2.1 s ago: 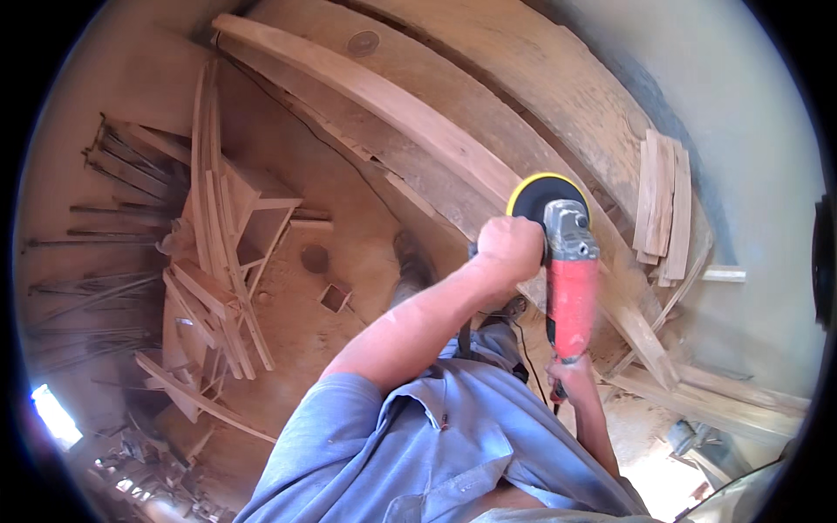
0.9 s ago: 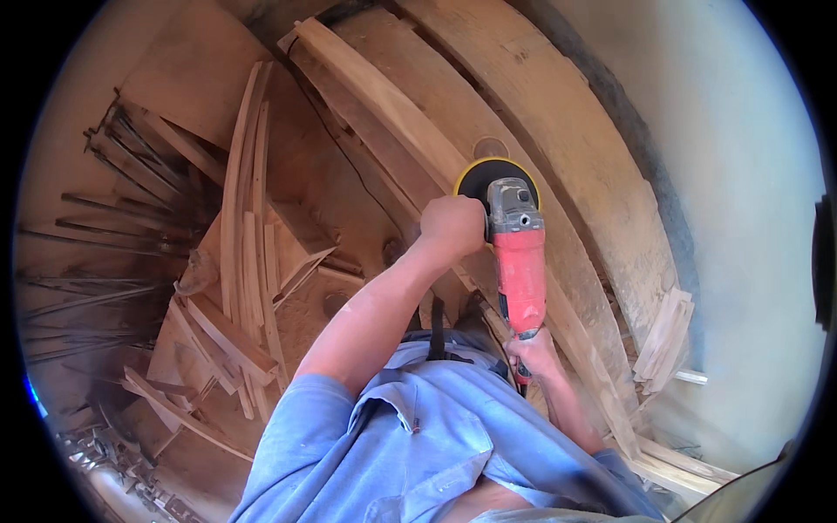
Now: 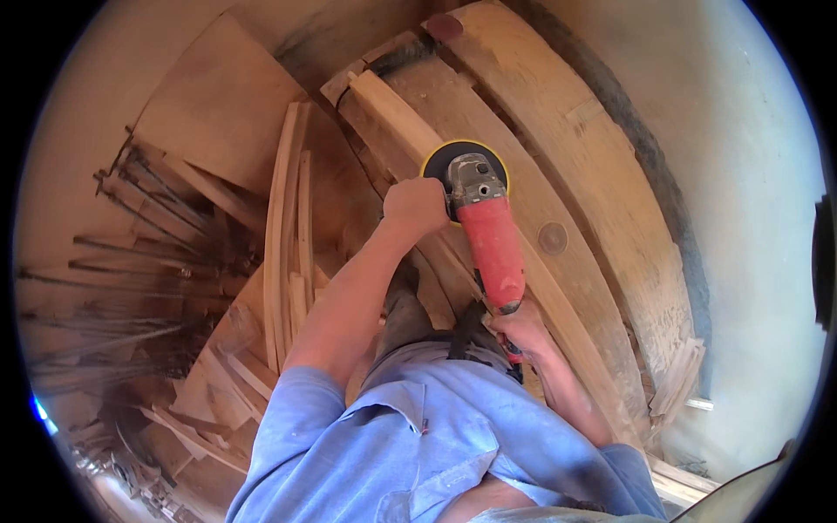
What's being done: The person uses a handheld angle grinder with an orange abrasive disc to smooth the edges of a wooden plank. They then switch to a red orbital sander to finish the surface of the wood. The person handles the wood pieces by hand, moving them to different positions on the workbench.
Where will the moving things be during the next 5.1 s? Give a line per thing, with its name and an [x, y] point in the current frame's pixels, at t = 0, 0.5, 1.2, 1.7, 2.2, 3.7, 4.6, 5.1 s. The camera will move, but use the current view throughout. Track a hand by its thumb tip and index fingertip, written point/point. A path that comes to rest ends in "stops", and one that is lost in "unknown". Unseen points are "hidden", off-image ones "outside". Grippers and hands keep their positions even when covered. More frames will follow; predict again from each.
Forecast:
red disc sander with yellow-rimmed pad: [485, 220] [419, 128] [371, 216] [376, 302] [404, 293] [380, 322] [376, 318] [376, 297]
long light wooden plank: [534, 272] [534, 272] [534, 272] [598, 362] [611, 375] [535, 267] [527, 279] [492, 307]
left hand: [433, 214]/[430, 210] [368, 128]/[367, 123] [317, 227]/[314, 223] [363, 309]/[353, 296] [430, 297]/[420, 285] [357, 361]/[352, 358] [345, 354]/[341, 351] [339, 327]/[335, 323]
right hand: [489, 322]/[497, 324] [425, 231]/[433, 241] [413, 307]/[422, 296] [563, 359]/[585, 339] [578, 340]/[580, 328] [582, 371]/[589, 348] [554, 319]/[567, 306] [523, 334]/[542, 320]

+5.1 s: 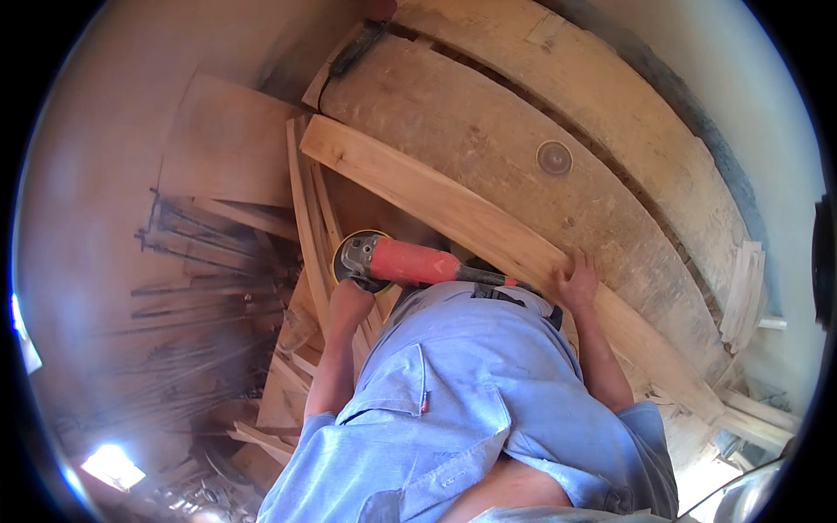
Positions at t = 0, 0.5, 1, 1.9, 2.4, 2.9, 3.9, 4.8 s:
red disc sander with yellow-rimmed pad: [394, 260] [414, 228] [398, 257] [413, 245] [455, 222] [465, 240] [453, 196] [535, 257]
long light wooden plank: [510, 245] [515, 219] [523, 222] [521, 220] [521, 220] [516, 222] [531, 208] [531, 208]
left hand: [363, 295]/[361, 293] [379, 266]/[378, 264] [380, 295]/[378, 290] [374, 273]/[371, 271] [394, 219]/[395, 211] [328, 134]/[339, 135] [408, 180]/[405, 173] [496, 226]/[497, 224]
right hand: [555, 269]/[572, 250] [557, 269]/[572, 241] [570, 263]/[569, 242] [475, 291]/[478, 263] [462, 293]/[479, 283] [449, 297]/[467, 293] [441, 271]/[451, 273] [495, 330]/[501, 331]

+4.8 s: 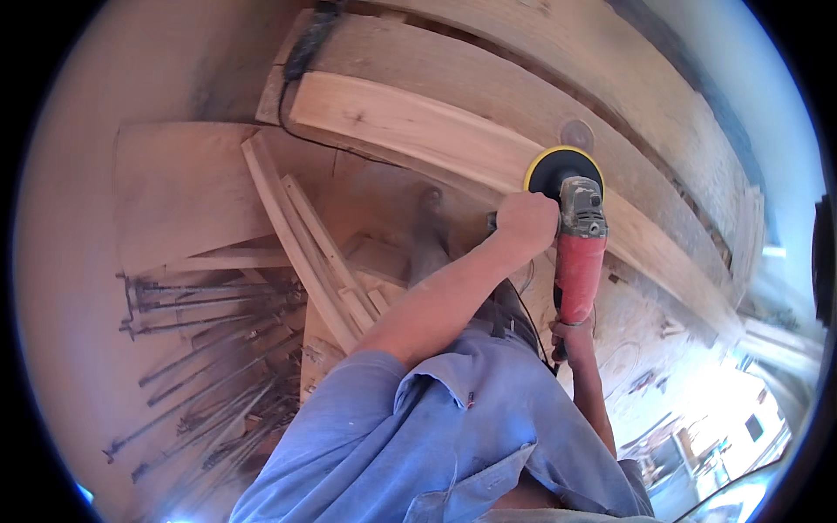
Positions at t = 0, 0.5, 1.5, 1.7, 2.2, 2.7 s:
red disc sander with yellow-rimmed pad: [581, 248] [438, 141] [384, 131] [455, 164] [633, 279] [620, 266]
left hand: [541, 226]/[538, 222] [378, 145]/[380, 144] [338, 136]/[336, 133] [402, 154]/[396, 149] [614, 246]/[610, 241] [590, 243]/[588, 235]
right hand: [550, 326]/[556, 324] [469, 239]/[479, 241] [419, 222]/[427, 223] [470, 258]/[474, 256] [582, 342]/[583, 343] [579, 335]/[583, 334]

